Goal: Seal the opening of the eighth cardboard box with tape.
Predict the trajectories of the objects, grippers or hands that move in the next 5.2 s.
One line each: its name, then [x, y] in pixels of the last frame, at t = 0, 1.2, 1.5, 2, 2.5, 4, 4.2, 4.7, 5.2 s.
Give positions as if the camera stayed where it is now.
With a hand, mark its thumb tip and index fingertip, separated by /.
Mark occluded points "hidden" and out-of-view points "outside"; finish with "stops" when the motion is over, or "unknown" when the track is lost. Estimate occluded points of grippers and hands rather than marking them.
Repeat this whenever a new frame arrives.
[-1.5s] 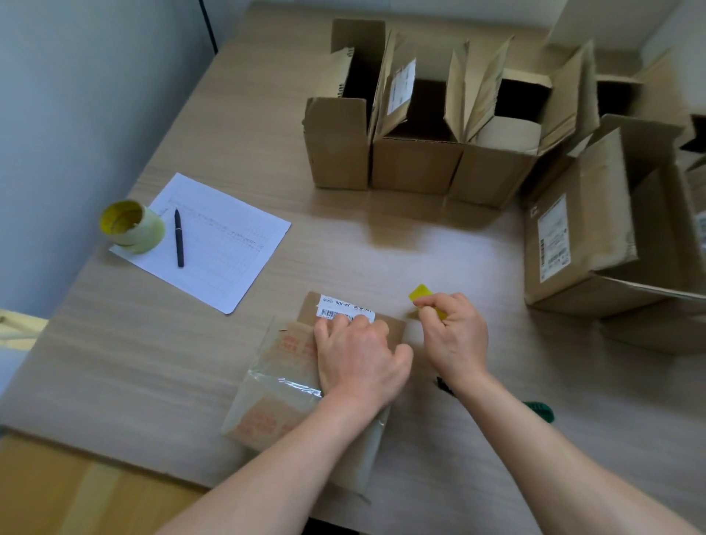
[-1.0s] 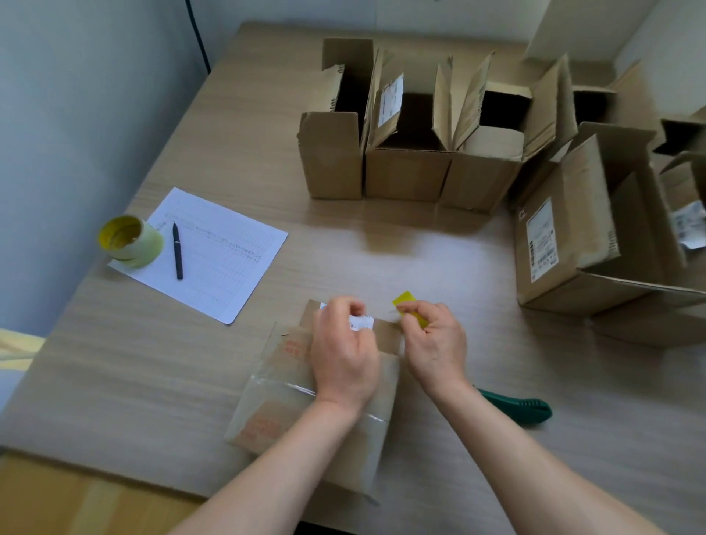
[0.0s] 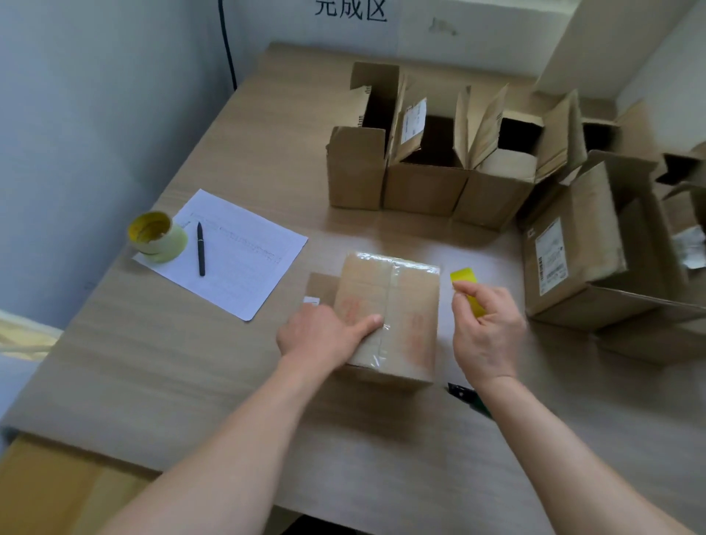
small cardboard box with red print and taped seam: [384, 318] [400, 316] [400, 316] [400, 316] [398, 313] [396, 291] [393, 294] [392, 292] [386, 287]
yellow tape roll: [468, 292] [450, 404] [467, 479] [517, 383] [495, 352] [474, 344] [474, 343] [470, 357] [478, 291]
left hand: [381, 316]/[332, 327] [427, 407]/[429, 403] [411, 404]/[408, 422] [362, 389]/[363, 408] [354, 363]/[355, 365] [396, 352]/[419, 295] [395, 352]/[402, 299] [446, 355]/[440, 321] [458, 317]/[461, 304]
right hand: [461, 293]/[453, 283] [425, 406]/[420, 399] [465, 450]/[457, 371] [484, 402]/[479, 361] [452, 363]/[449, 329] [456, 362]/[443, 312] [453, 361]/[444, 312] [469, 379]/[452, 334] [459, 313]/[468, 300]

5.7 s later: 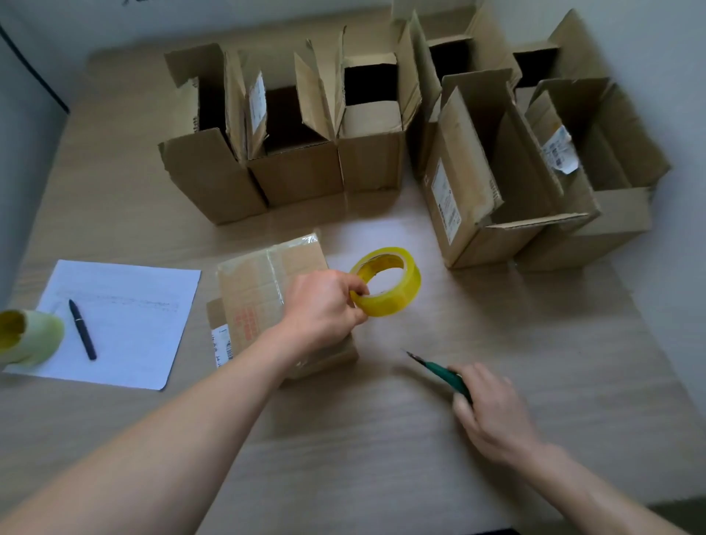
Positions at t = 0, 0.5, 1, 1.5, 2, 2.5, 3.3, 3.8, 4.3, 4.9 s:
small cardboard box with red print and taped seam: [281, 307] [281, 307] [281, 307] [279, 314] [279, 317] [272, 320] [263, 327] stops
yellow tape roll: [385, 281] [384, 281] [379, 289] [364, 309] [375, 314] [384, 283] [375, 332] [369, 365] [368, 365] [383, 317]
green utility knife: [452, 381] [404, 370] [443, 381] stops
left hand: [367, 305]/[368, 291] [367, 306]/[367, 292] [365, 306]/[363, 291] [366, 353]/[346, 308] [358, 341]/[346, 312] [352, 336]/[349, 315] [383, 333]/[378, 293] [384, 315]/[394, 321] [382, 321]/[391, 328] [397, 334]/[378, 291]
right hand: [455, 397]/[450, 376] [401, 381]/[400, 359] [367, 318]/[354, 273] [361, 336]/[367, 332] [362, 320]/[367, 317] [378, 294]/[393, 300] [381, 311]/[368, 306] [383, 312]/[379, 297] [379, 317]/[385, 305] [408, 297]/[410, 307]

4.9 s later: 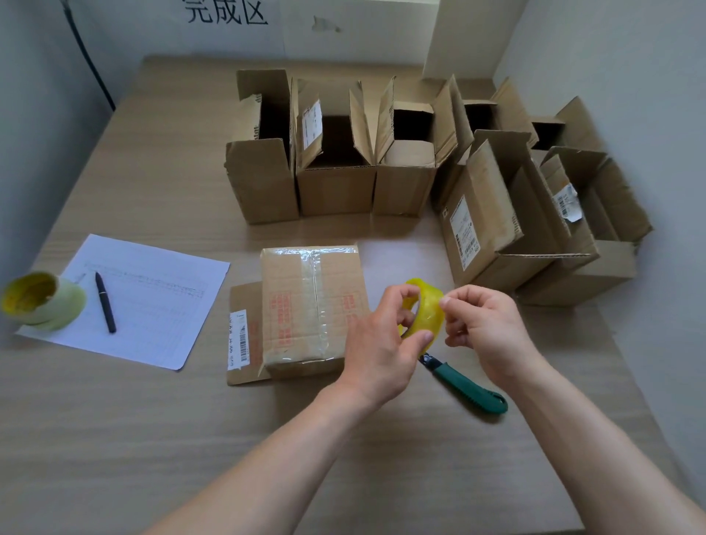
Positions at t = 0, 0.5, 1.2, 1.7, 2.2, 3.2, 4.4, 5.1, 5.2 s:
yellow tape roll: [422, 313] [432, 311] [442, 332] [472, 386] [473, 417] stops
left hand: [432, 330]/[419, 291] [442, 325]/[427, 294] [450, 347]/[437, 317] [351, 351]/[318, 299] [328, 341]/[297, 285] [302, 300]/[284, 263] [279, 245]/[288, 264] [343, 343]/[313, 304] [335, 334]/[308, 309]
right hand: [440, 301]/[443, 309] [449, 298]/[451, 297] [451, 308]/[452, 292] [453, 425]/[438, 412] [337, 329]/[347, 288] [331, 341]/[342, 296] [349, 239]/[344, 255] [346, 240]/[346, 255] [329, 245]/[337, 233]

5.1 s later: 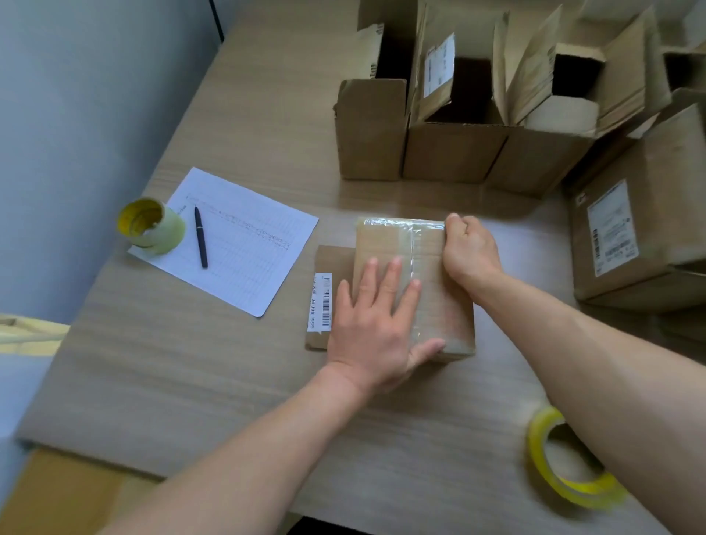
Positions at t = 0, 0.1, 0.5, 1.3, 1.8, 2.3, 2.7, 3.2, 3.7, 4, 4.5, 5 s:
small cardboard box with red print and taped seam: [410, 289] [411, 287] [411, 286] [411, 290] [416, 289] [412, 293] [415, 274] [419, 304] [415, 292] [417, 285] [455, 260] [541, 229]
left hand: [438, 335]/[407, 282] [432, 324]/[401, 287] [418, 339]/[383, 287] [364, 310]/[350, 285] [363, 306]/[355, 292] [400, 238]/[372, 202] [404, 203]/[385, 201] [362, 245]/[374, 256] [359, 320]/[358, 305] [371, 320]/[365, 293] [404, 290]/[398, 238] [483, 256]/[486, 199]
right hand: [456, 215]/[450, 231] [437, 217]/[448, 204] [390, 218]/[413, 225] [442, 209]/[445, 193] [415, 220]/[429, 206] [450, 230]/[465, 212] [477, 191]/[456, 231] [532, 292]/[484, 310] [509, 311]/[495, 310] [498, 310]/[576, 262] [523, 287]/[505, 301] [614, 258]/[592, 275]

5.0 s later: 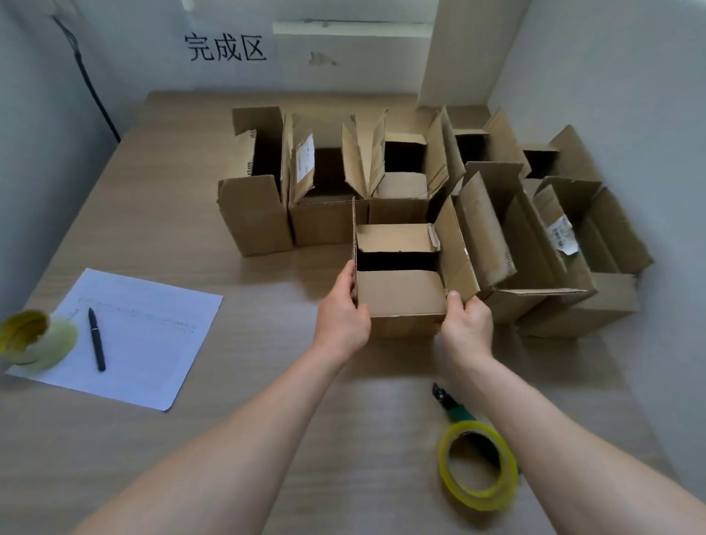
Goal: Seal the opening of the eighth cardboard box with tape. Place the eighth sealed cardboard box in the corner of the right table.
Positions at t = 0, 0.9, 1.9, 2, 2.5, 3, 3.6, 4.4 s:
small cardboard box with red print and taped seam: [402, 276] [409, 264] stops
yellow tape roll: [478, 464] [478, 464] [478, 464] [478, 464] [478, 464] [478, 464] [459, 466] [454, 493]
green utility knife: [467, 424] [467, 424] [467, 424] [467, 424] [467, 424] [467, 424] [466, 432] [500, 485]
left hand: [360, 307]/[353, 259] [373, 297]/[357, 253] [374, 299]/[377, 272] [376, 300]/[379, 275] [365, 313]/[353, 281] [374, 377]/[363, 351] [452, 520]/[439, 499] [436, 534]/[437, 510]
right hand: [455, 289]/[445, 305] [462, 278]/[453, 295] [462, 288]/[448, 311] [462, 289]/[448, 315] [453, 321]/[459, 320] [462, 417]/[480, 378] [485, 419]/[491, 445] [499, 482]/[510, 484]

